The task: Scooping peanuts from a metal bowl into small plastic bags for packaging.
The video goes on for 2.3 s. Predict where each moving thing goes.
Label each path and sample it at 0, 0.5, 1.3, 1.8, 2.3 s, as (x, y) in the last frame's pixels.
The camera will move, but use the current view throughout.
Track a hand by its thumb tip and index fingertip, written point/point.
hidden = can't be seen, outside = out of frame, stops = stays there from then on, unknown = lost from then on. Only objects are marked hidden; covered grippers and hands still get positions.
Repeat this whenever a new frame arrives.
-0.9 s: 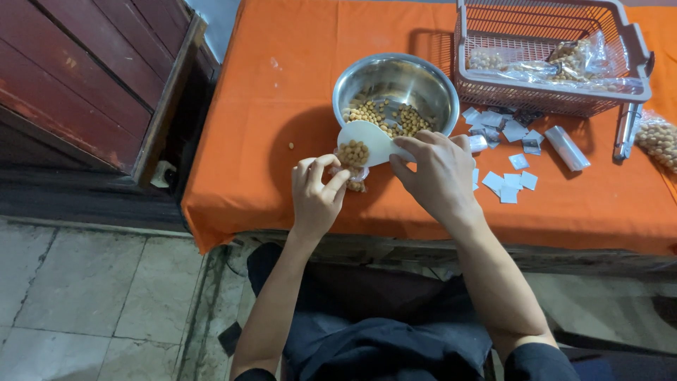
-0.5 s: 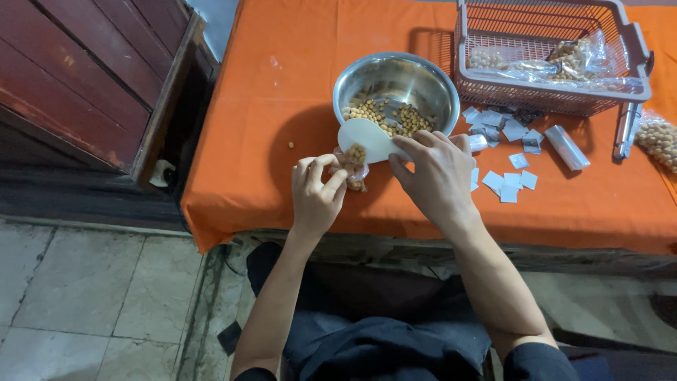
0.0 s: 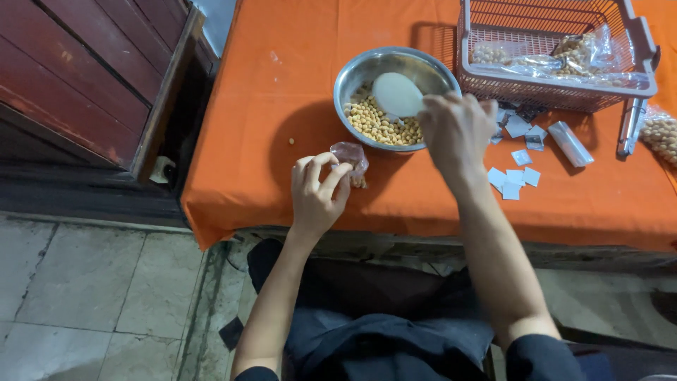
white plastic scoop: (404, 98) (388, 123) (424, 121) (410, 121) (380, 136)
left hand: (345, 171)/(348, 168) (348, 172)/(353, 168) (339, 156)/(323, 146) (336, 150)/(332, 146) (336, 160)/(337, 153)
right hand: (431, 109)/(429, 105) (407, 120)/(404, 122) (448, 122)/(443, 118) (443, 122)/(432, 112) (409, 136)/(403, 135)

